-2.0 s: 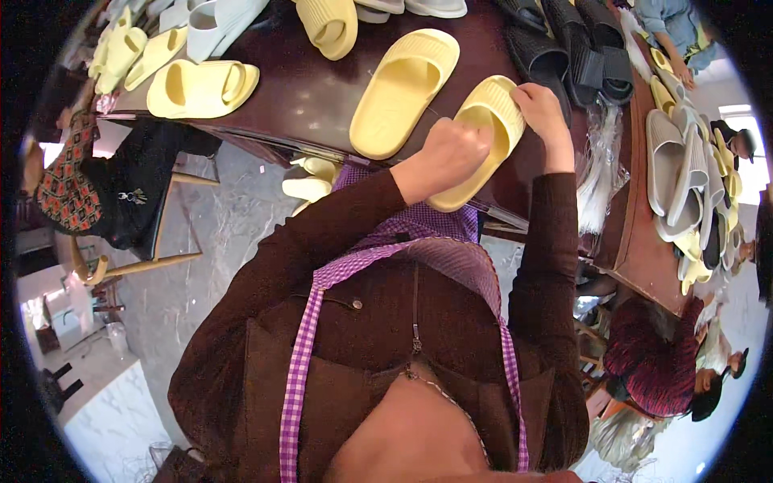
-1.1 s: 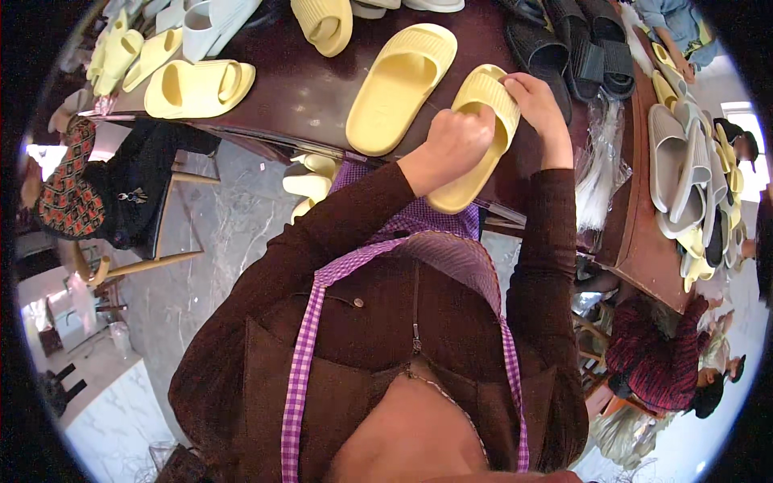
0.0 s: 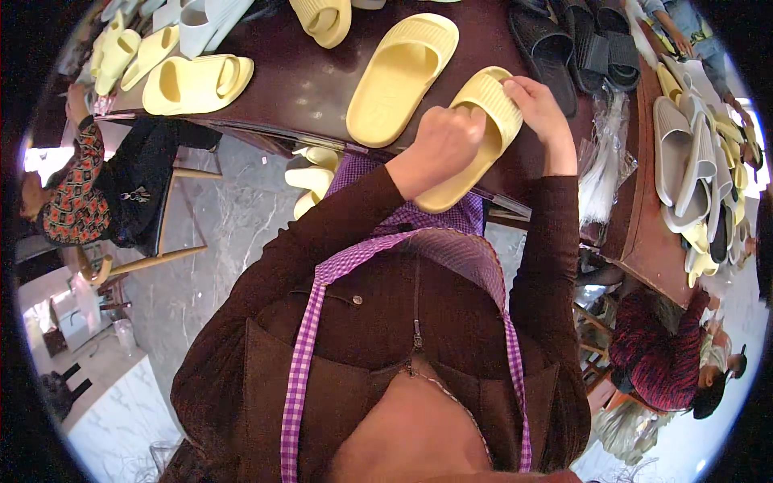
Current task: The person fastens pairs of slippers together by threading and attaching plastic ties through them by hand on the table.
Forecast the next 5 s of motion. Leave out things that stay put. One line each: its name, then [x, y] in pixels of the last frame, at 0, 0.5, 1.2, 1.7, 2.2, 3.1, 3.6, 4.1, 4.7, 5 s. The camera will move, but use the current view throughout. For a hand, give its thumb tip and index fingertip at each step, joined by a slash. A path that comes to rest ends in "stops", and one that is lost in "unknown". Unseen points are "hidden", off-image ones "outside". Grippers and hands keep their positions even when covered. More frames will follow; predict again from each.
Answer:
yellow slipper: [476, 139] [480, 136] [477, 141] [465, 131] [463, 118] [465, 123] [457, 124] [462, 127] stops
yellow slipper: [401, 78] [401, 78] [401, 78] [400, 76] [405, 78] [401, 80] [405, 110] [410, 82] stops
thin clear plastic tie: [499, 89] [501, 86] [540, 82] [526, 65] [478, 47] [455, 34] [486, 34] [510, 46] [510, 37] [515, 35]
left hand: [471, 126]/[467, 126] [470, 129]/[468, 126] [457, 139]/[454, 133] [434, 83]/[429, 82] [436, 72]/[435, 74] [438, 74]/[438, 71] [482, 23]/[482, 25] [507, 60]/[501, 66] [503, 53]/[499, 54] [504, 44]/[503, 48]
right hand: [509, 83]/[502, 82] [513, 81]/[507, 78] [563, 76]/[565, 72] [551, 64]/[553, 60] [499, 25]/[501, 21] [459, 23]/[457, 24] [495, 30]/[490, 28] [514, 34]/[517, 22] [518, 33]/[519, 29] [532, 33]/[528, 31]

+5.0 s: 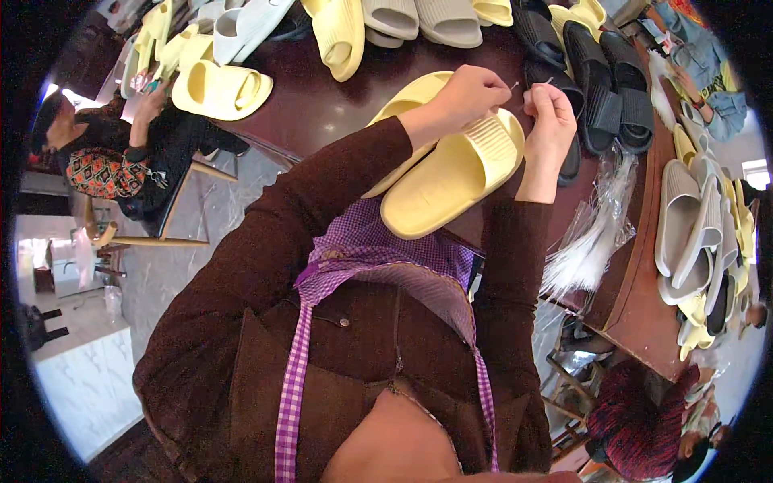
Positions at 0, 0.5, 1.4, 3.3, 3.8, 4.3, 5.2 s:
yellow slipper: [455, 174] [452, 176] [451, 178] [421, 210] [447, 195] [449, 173] [748, 271]
yellow slipper: [408, 123] [408, 123] [408, 123] [408, 123] [408, 123] [401, 127] [746, 212]
gray slipper: hidden hidden [310, 67] [310, 67] [310, 67] [310, 67] [330, 83]
gray slipper: hidden hidden [369, 56] [369, 56] [369, 56] [369, 56] [377, 116]
left hand: [509, 96]/[508, 100] [507, 89]/[507, 89] [508, 87]/[508, 89] [448, 170]/[476, 81] [243, 82]/outside [125, 161]/[186, 8] [307, 106]/[300, 82]
right hand: [538, 86]/[535, 84] [511, 94]/[508, 94] [511, 93]/[508, 92] [513, 113]/[505, 108] [452, 193]/[454, 173] [432, 165]/[440, 142] unknown

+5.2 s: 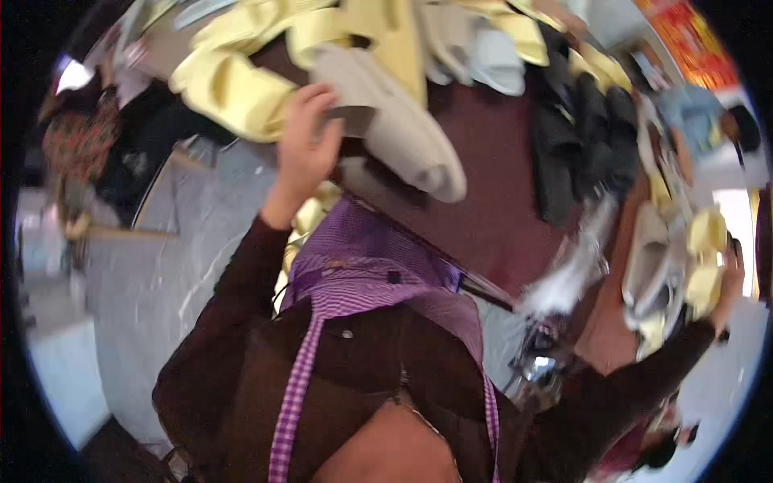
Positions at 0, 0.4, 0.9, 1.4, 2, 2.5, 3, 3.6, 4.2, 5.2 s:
gray slipper: [362, 103] [342, 118] [370, 120] [448, 148] [437, 106] [462, 163] [442, 160] stops
gray slipper: [413, 147] [393, 154] [420, 177] [489, 216] [530, 243] [488, 205] stops
thin clear plastic tie: hidden hidden hidden hidden hidden hidden [554, 322] [513, 317] [526, 358] [529, 166]
left hand: [335, 122]/[332, 97] [324, 137]/[301, 93] [343, 139]/[306, 91] [431, 183]/[414, 108] [399, 107]/[377, 49] [480, 155]/[520, 128] [484, 255]/[501, 239] [471, 317]/[484, 310] [513, 336]/[517, 333] [460, 219]/[465, 224]
right hand: [726, 254]/[728, 237] [455, 215]/[466, 165] [440, 231]/[455, 192] [530, 262]/[529, 239] [581, 297]/[587, 278] [597, 165]/[600, 152] [566, 326]/[566, 320] [507, 327]/[505, 328] [531, 402]/[522, 404] [547, 264]/[553, 251]

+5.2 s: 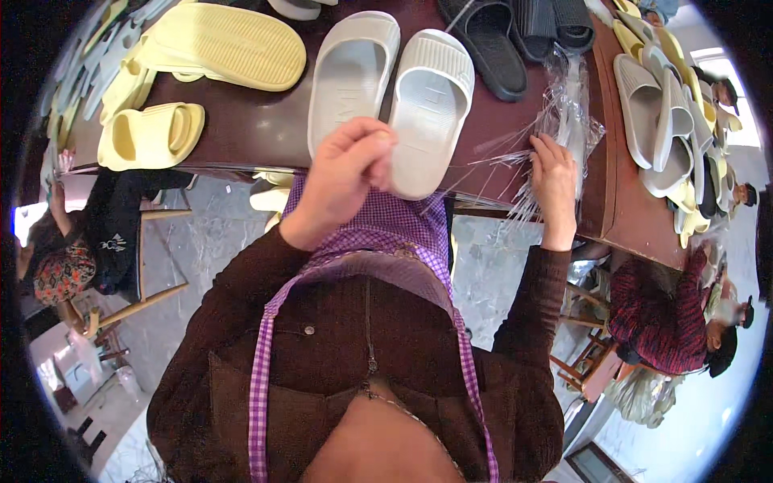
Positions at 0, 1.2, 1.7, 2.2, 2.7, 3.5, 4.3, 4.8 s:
gray slipper: [351, 82] [351, 82] [351, 82] [351, 82] [351, 82] [355, 81] [356, 84] [358, 117]
gray slipper: [429, 112] [429, 112] [429, 112] [429, 112] [429, 112] [429, 112] [429, 112] [409, 139]
thin clear plastic tie: [441, 42] [428, 188] [412, 189] [411, 127] [440, 68] [448, 35] [415, 18] [439, 20]
left hand: [383, 137]/[393, 141] [370, 197]/[370, 182] [374, 197]/[366, 190] [387, 134]/[376, 131] [406, 93]/[393, 91] [407, 88]/[400, 81] [398, 77]/[396, 67] [441, 31]/[444, 30]
right hand: [537, 157]/[537, 139] [473, 183]/[468, 179] [447, 180]/[446, 179] [438, 123]/[440, 122] [459, 73]/[457, 63] [471, 26]/[477, 28] [450, 10]/[446, 6] [442, 22]/[439, 20]

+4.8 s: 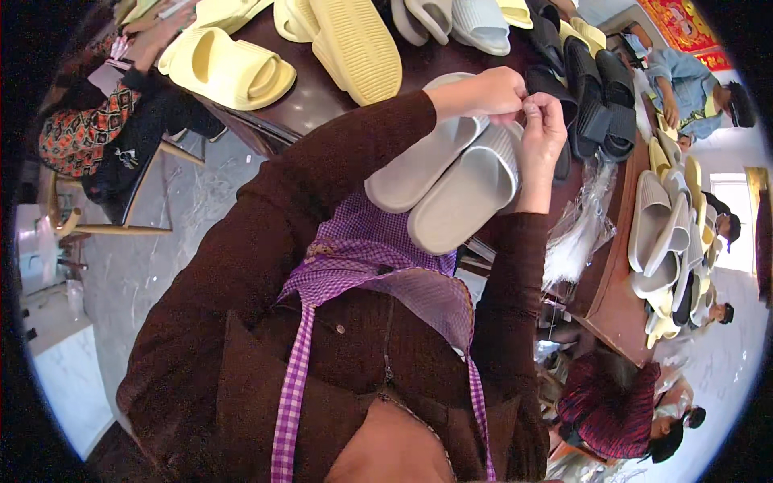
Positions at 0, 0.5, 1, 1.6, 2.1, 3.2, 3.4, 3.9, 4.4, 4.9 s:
gray slipper: [425, 151] [424, 150] [424, 150] [424, 150] [424, 150] [676, 185] [695, 235] hidden hidden hidden
gray slipper: [466, 188] [465, 187] [465, 187] [465, 187] [465, 187] [672, 218] [705, 254] hidden hidden hidden
yellow slipper: [209, 64] [209, 64] [209, 64] [209, 64] [209, 64] [221, 75] [244, 64] [233, 63] [438, 90] [435, 99]
yellow slipper: [254, 76] [254, 76] [254, 76] [254, 76] [254, 76] [279, 98] [289, 95] [263, 117] [465, 155] [527, 239]
left hand: [523, 110]/[524, 109] [517, 104]/[519, 107] [517, 101]/[519, 105] [517, 105]/[518, 107] [503, 82]/[509, 76] [205, 94]/[196, 93] [223, 79]/[216, 77] [220, 79]/[214, 59] [418, 104]/[400, 60] [404, 63]/[413, 25]
right hand: [527, 102]/[526, 101] [532, 112]/[531, 110] [521, 115]/[520, 117] [521, 116]/[520, 118] [541, 122]/[544, 118] [700, 194]/[706, 199] [729, 243]/[740, 231] [457, 209]/[463, 180] [461, 209]/[466, 193] [600, 245]/[595, 231]

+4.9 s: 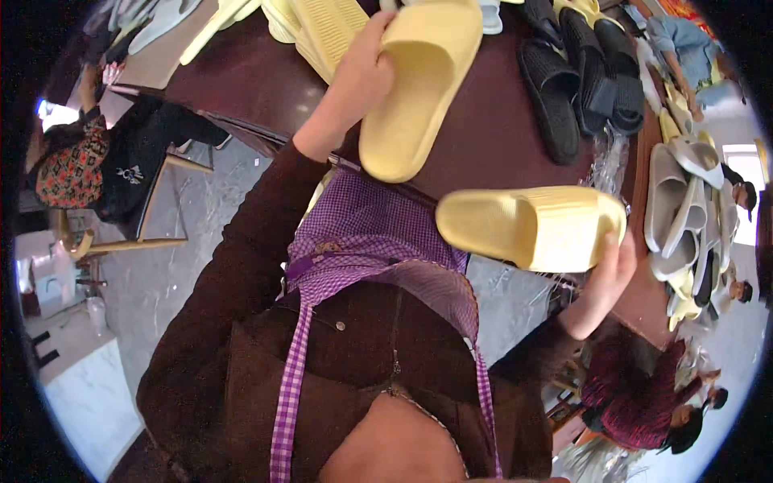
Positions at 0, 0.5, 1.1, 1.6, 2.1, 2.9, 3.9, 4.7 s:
yellow slipper: [419, 87] [431, 117] stops
yellow slipper: [534, 228] [492, 157] stops
thin clear plastic tie: hidden hidden hidden [558, 226] [551, 225] [533, 142] [547, 170] [461, 94]
left hand: [383, 53]/[387, 12] [411, 91]/[413, 56] [459, 158]/[475, 134] [540, 234]/[557, 227] [530, 227]/[540, 226] [507, 193]/[506, 199] [509, 219]/[508, 224] [472, 145]/[474, 147]
right hand: [614, 231]/[608, 214] [622, 162]/[620, 152] [563, 202]/[570, 210] [534, 230]/[529, 239] [543, 242]/[534, 250] [575, 190]/[579, 182] [548, 177]/[539, 178] [695, 203]/[690, 202]

